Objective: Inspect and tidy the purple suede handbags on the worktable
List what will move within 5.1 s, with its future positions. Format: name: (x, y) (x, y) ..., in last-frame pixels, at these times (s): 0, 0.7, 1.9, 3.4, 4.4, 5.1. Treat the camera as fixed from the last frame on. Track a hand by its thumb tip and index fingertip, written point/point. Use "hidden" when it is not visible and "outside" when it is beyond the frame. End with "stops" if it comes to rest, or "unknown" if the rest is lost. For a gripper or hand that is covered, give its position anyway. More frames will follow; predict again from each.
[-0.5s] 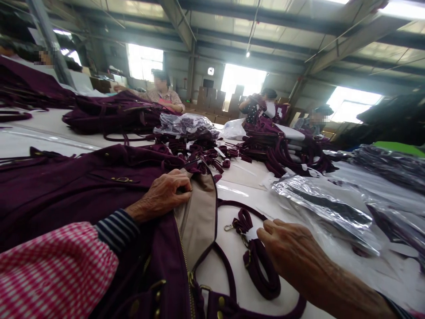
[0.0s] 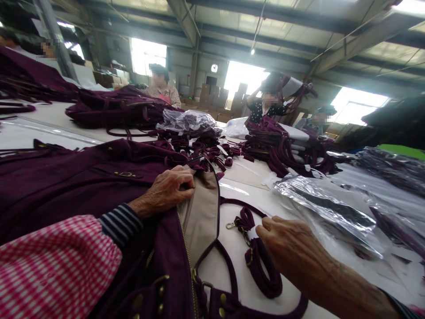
purple suede handbag: (129, 217) (129, 217) (113, 204) (103, 205) (102, 198) (100, 204)
bundled purple shoulder strap: (258, 255) (259, 260) (235, 234) (228, 232) (228, 225) (227, 227)
right hand: (271, 236)/(269, 248) (246, 229)/(243, 227) (215, 205)/(213, 208) (204, 202)/(200, 204) (218, 189)/(217, 194) (238, 226)/(241, 229)

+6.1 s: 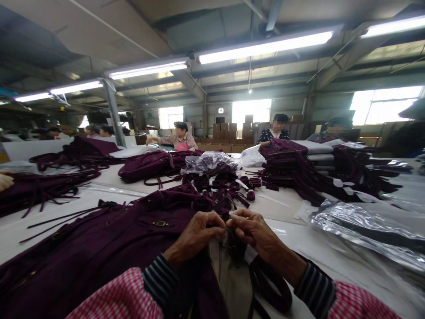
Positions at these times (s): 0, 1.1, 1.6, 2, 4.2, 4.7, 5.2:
purple suede handbag: (136, 253) (132, 254) (132, 254) (133, 255) hidden (146, 284) (144, 253)
bundled purple shoulder strap: (262, 275) (262, 277) (260, 277) (262, 280) hidden (244, 264) hidden
right hand: (231, 216)/(232, 222) (228, 221)/(229, 227) (225, 228)/(227, 235) (226, 230)/(228, 238) unknown

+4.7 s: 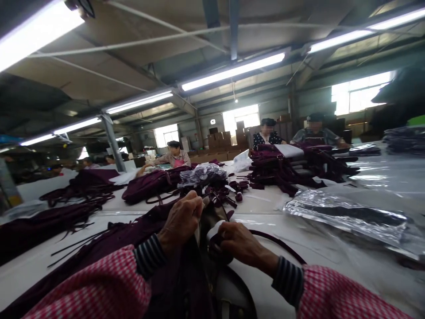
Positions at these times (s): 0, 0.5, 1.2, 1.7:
purple suede handbag: (149, 257) (148, 246) (163, 229) (169, 226)
left hand: (194, 213)/(198, 217) (209, 229)/(212, 221) (224, 190)/(220, 197) (220, 188)/(218, 195)
right hand: (227, 245)/(221, 239) (209, 262)/(210, 264) (226, 208)/(225, 207) (224, 196)/(225, 196)

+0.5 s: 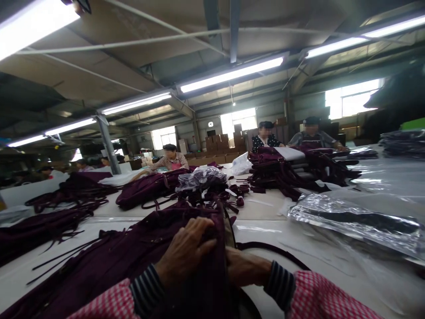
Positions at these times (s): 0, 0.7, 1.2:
purple suede handbag: (143, 261) (160, 238) (166, 234)
left hand: (211, 239)/(214, 229) (225, 195)/(221, 201) (221, 192)/(219, 200)
right hand: (213, 278)/(214, 280) (228, 214)/(226, 213) (225, 200)/(226, 200)

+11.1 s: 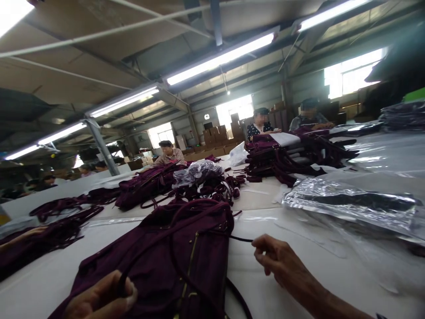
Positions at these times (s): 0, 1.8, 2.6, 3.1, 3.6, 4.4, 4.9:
purple suede handbag: (163, 264) (174, 259) (189, 253) (174, 260) (168, 256) (139, 308) (139, 310)
right hand: (256, 256)/(251, 252) (274, 248)/(273, 250) (264, 259)/(258, 264) (261, 256)/(259, 263) (261, 256)/(259, 261) outside outside

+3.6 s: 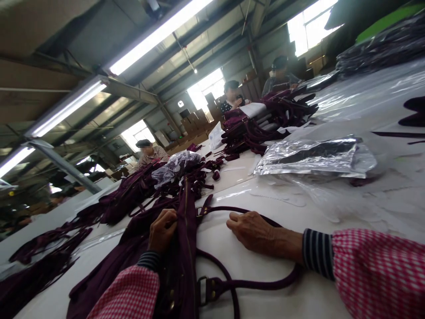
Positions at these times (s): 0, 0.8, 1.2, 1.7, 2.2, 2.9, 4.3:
purple suede handbag: (149, 257) (121, 316) (119, 318) (130, 262) (145, 242) (147, 240) (147, 251)
left hand: (175, 221)/(175, 223) (176, 224)/(179, 223) (175, 223)/(180, 223) (190, 195)/(186, 196) (193, 183)/(191, 184) (188, 174)/(188, 184) (188, 203)/(200, 199)
right hand: (236, 227)/(235, 232) (208, 294)/(214, 309) outside (188, 265)/(182, 254) unknown

